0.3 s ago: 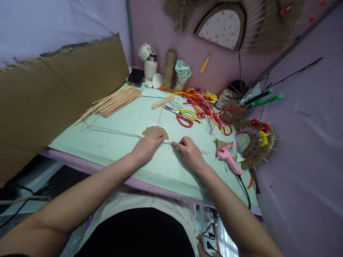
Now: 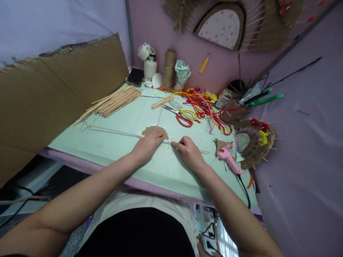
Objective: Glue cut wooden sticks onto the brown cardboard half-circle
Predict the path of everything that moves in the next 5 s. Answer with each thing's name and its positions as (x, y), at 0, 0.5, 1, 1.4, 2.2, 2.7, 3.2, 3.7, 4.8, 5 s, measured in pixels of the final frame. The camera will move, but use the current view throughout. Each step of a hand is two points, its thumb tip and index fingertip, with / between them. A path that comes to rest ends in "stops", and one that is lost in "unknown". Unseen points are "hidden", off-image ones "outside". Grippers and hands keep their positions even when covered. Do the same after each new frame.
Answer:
left hand: (158, 140)/(166, 138) (158, 141)/(166, 139) (159, 139)/(166, 139) (159, 140)/(166, 139) (159, 140)/(166, 138) (163, 141)/(170, 138) (168, 159)/(166, 161) (169, 160)/(162, 162) (163, 141)/(165, 142) (162, 142)/(166, 141)

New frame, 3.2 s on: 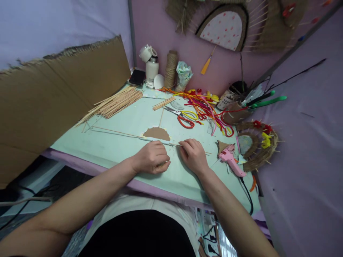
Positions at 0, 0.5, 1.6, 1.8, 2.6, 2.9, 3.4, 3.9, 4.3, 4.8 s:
left hand: (170, 161)/(167, 163) (170, 162)/(163, 164) (164, 143)/(167, 143) (164, 143)/(168, 142) stops

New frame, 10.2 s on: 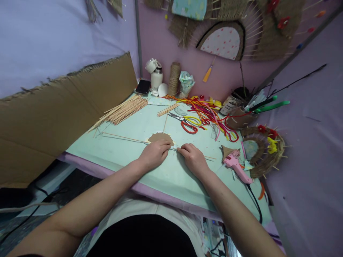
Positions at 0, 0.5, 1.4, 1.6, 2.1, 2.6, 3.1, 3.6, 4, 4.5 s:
thin cut wooden stick: (193, 153) (192, 153) (192, 153) (192, 153) (192, 153) (192, 153) (191, 151) (189, 147) stops

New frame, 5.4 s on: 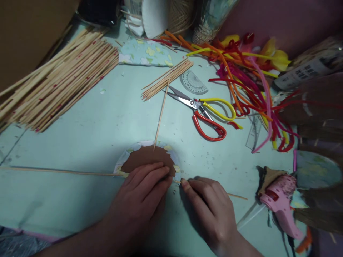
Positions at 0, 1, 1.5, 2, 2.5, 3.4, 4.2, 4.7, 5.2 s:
thin cut wooden stick: (206, 188) (206, 187) (206, 187) (206, 187) (206, 187) (210, 199) (208, 191) stops
left hand: (164, 189)/(173, 180) (164, 189)/(174, 179) (163, 190)/(173, 179) (163, 189)/(172, 179) (163, 189)/(173, 179) (162, 193)/(172, 186) (165, 192)/(171, 188) (169, 195)/(173, 183) (169, 193)/(175, 181)
right hand: (194, 196)/(181, 182) (195, 197)/(181, 183) (188, 190)/(183, 186) (187, 186)/(187, 193) (187, 187)/(185, 190) (195, 195)/(184, 183) (192, 187)/(181, 182) (192, 187)/(180, 181) (191, 186)/(179, 180)

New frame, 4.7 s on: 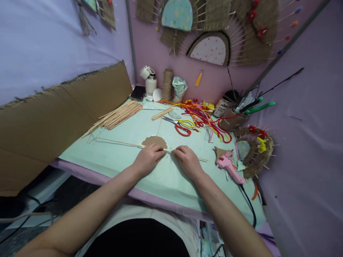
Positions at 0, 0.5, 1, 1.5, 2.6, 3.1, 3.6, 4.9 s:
left hand: (164, 153)/(167, 153) (164, 153)/(168, 153) (164, 153)/(168, 152) (165, 153)/(168, 153) (155, 143)/(148, 145) (152, 140)/(154, 145) (160, 149)/(169, 146) (158, 150)/(167, 145)

